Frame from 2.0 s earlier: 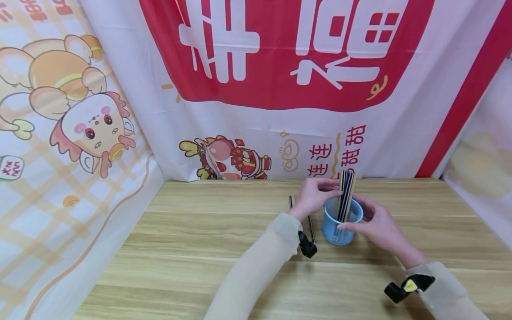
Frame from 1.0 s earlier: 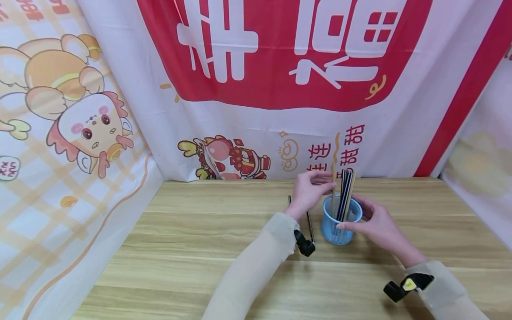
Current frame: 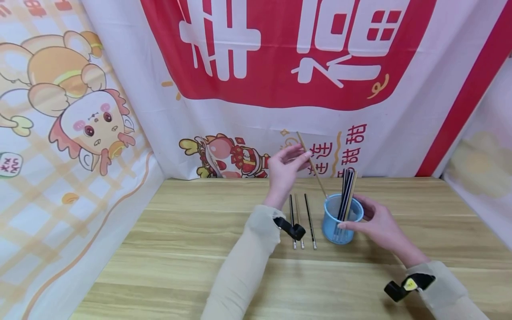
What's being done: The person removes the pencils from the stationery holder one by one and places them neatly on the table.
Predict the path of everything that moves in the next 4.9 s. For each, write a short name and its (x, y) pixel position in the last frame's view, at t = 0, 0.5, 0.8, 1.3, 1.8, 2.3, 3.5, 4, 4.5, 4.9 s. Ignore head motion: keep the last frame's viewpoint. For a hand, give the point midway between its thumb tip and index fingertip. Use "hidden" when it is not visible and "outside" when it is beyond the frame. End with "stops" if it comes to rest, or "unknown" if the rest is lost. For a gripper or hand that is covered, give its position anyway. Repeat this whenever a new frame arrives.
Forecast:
tan wooden pencil: (312, 165) (294, 166) (294, 173) (285, 199) (282, 207) (283, 211) (283, 219) (284, 220) (285, 221) (286, 211)
left hand: (303, 150) (283, 150) (282, 161) (278, 182) (277, 189) (278, 193) (281, 204) (282, 205) (282, 204) (282, 193)

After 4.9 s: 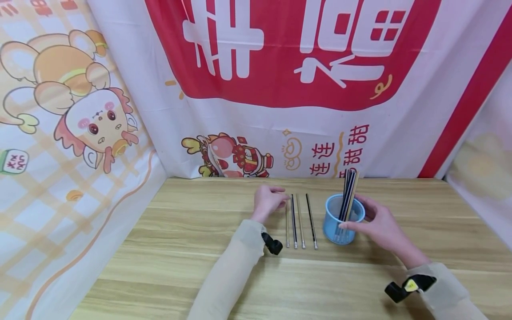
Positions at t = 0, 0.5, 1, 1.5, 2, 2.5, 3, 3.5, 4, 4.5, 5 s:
dark striped pencil: hidden hidden hidden hidden hidden hidden (343, 198) (338, 198) (337, 194) (334, 184) (325, 169)
left hand: (284, 192) (303, 182) (323, 180) (336, 185) (339, 191) (342, 193) (339, 192) (337, 190) (334, 182) (330, 173) (319, 159)

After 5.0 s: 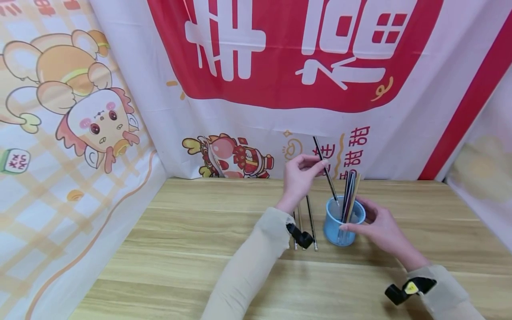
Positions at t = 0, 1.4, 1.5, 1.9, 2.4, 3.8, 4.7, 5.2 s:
dark striped pencil: (326, 171) (284, 177) (282, 179) (277, 193) (278, 207) (279, 220) (280, 204) (280, 204)
left hand: (320, 160) (279, 164) (277, 166) (273, 178) (275, 193) (276, 207) (277, 193) (296, 187)

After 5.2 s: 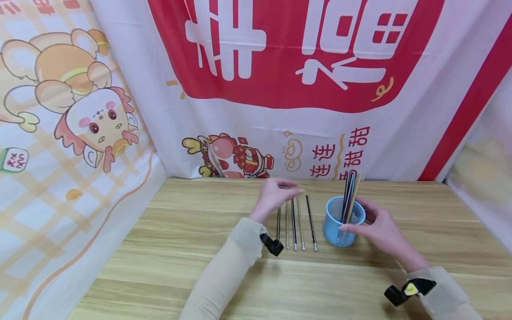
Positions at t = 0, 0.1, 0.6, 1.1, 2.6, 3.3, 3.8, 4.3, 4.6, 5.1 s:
black pencil: hidden hidden hidden hidden (347, 198) (343, 199) (338, 195) (334, 185) (330, 178) (306, 168)
left hand: (296, 187) (301, 188) (324, 186) (335, 185) (344, 188) (342, 188) (336, 180) (331, 167) (325, 160) (299, 151)

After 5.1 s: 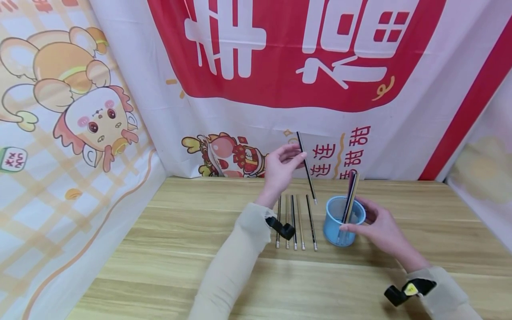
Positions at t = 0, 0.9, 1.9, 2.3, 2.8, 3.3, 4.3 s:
black pencil: (306, 168) (274, 184) (267, 208) (266, 213) (269, 218) (269, 220) (271, 214)
left hand: (300, 150) (270, 166) (269, 189) (269, 196) (270, 200) (270, 202) (269, 196)

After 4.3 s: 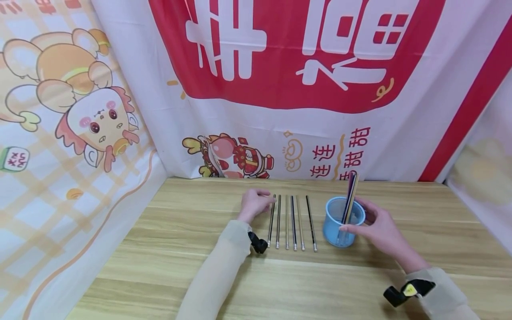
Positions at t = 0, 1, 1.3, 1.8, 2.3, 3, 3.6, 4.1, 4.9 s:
left hand: (269, 196) (303, 184) (314, 184) (333, 186) (339, 188) (344, 193) (346, 191) (344, 189) (337, 177)

